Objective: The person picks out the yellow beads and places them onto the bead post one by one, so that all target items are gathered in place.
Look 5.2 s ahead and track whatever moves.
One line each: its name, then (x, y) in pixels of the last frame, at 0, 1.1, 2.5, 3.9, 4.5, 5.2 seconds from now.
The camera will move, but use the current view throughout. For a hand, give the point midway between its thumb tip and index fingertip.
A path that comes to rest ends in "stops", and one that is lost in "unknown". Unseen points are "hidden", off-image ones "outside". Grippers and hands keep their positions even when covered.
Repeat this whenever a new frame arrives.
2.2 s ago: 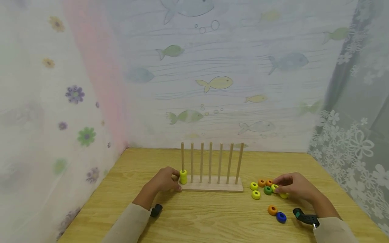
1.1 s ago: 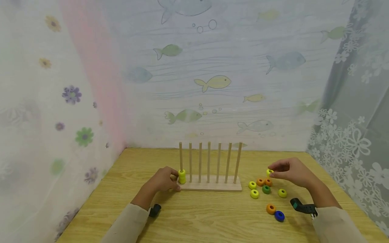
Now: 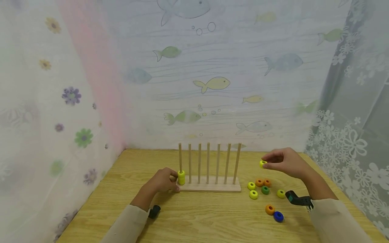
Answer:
yellow bead: (263, 163) (253, 153) (236, 146) (213, 138) (205, 137) (191, 139)
right hand: (261, 163) (251, 153) (234, 146) (211, 138) (204, 136) (190, 139)

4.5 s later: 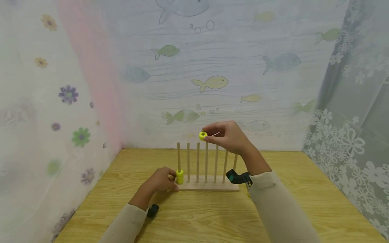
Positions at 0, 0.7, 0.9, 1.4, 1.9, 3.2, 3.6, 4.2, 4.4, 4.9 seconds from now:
yellow bead: (203, 136) (189, 138) (187, 138) (181, 136) (180, 137) (179, 164) stops
right hand: (202, 135) (188, 138) (185, 138) (178, 135) (176, 136) (176, 139) (176, 138) (181, 138) (185, 139) (193, 144)

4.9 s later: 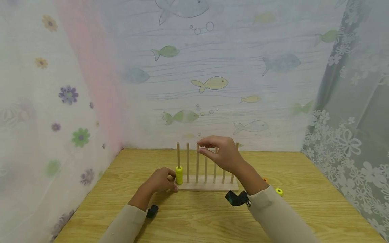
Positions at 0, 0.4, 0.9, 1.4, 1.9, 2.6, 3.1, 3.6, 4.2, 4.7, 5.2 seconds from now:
yellow bead: (279, 192) (279, 192) (279, 192) (279, 192) (279, 192) (279, 192) (279, 192) (276, 191) (275, 190) (273, 188) (271, 181)
right hand: (196, 149) (206, 153) (217, 160) (231, 166) (248, 171) (267, 176) (271, 180) (270, 188) (270, 190) (269, 188) (266, 181)

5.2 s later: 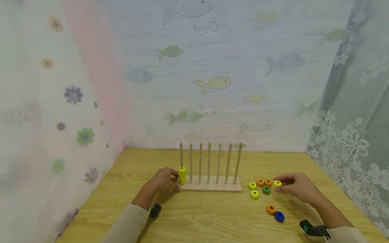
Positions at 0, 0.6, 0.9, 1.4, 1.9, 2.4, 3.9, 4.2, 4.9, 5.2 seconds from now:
yellow bead: (277, 184) (271, 175) (268, 174) (261, 168) (256, 164) (253, 159) (235, 149) (230, 147) (217, 144) (210, 144)
right hand: (272, 183) (266, 176) (263, 174) (256, 169) (251, 165) (249, 161) (230, 152) (226, 149) (214, 145) (208, 145)

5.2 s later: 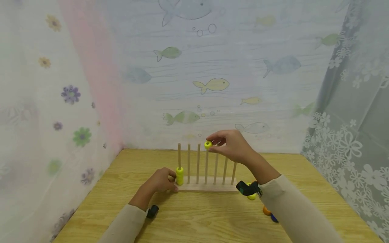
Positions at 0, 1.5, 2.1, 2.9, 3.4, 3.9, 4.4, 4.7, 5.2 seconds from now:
yellow bead: (208, 144) (186, 141) (182, 142) (181, 143) (180, 142) (180, 142) (179, 145) (180, 166) (180, 166)
right hand: (206, 146) (186, 142) (181, 142) stops

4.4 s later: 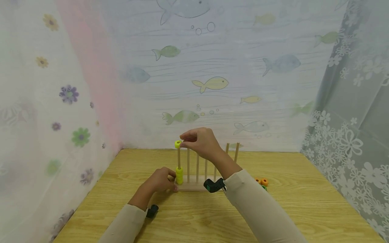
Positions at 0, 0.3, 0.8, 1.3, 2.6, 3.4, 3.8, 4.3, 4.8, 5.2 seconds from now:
yellow bead: (178, 144) (179, 166) stops
right hand: (178, 142) (179, 142) (179, 141) (186, 140) (214, 158) (234, 169) (239, 174) (245, 180) (249, 183) (248, 183)

